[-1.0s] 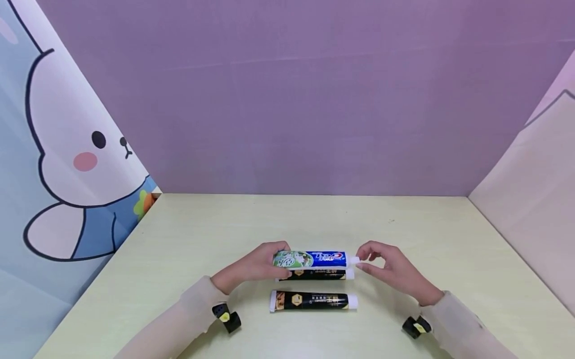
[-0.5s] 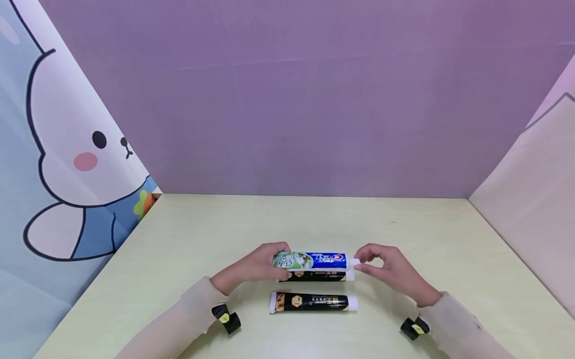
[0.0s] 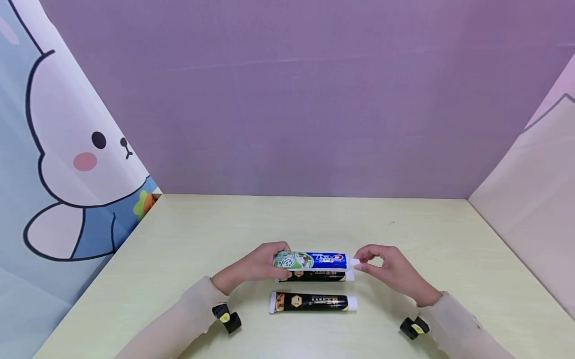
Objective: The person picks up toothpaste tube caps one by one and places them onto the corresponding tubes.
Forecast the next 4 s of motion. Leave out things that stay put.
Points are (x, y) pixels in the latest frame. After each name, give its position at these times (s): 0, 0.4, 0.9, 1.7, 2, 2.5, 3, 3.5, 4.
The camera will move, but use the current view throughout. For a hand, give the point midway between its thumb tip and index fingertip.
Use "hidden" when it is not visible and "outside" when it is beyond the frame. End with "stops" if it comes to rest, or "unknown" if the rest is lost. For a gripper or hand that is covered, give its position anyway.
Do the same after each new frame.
blue and green toothpaste tube: (313, 261) (314, 260) (315, 254) (315, 245) (313, 245) (316, 241) (315, 243) stops
left hand: (288, 270) (289, 270) (289, 264) (291, 255) (289, 253) stops

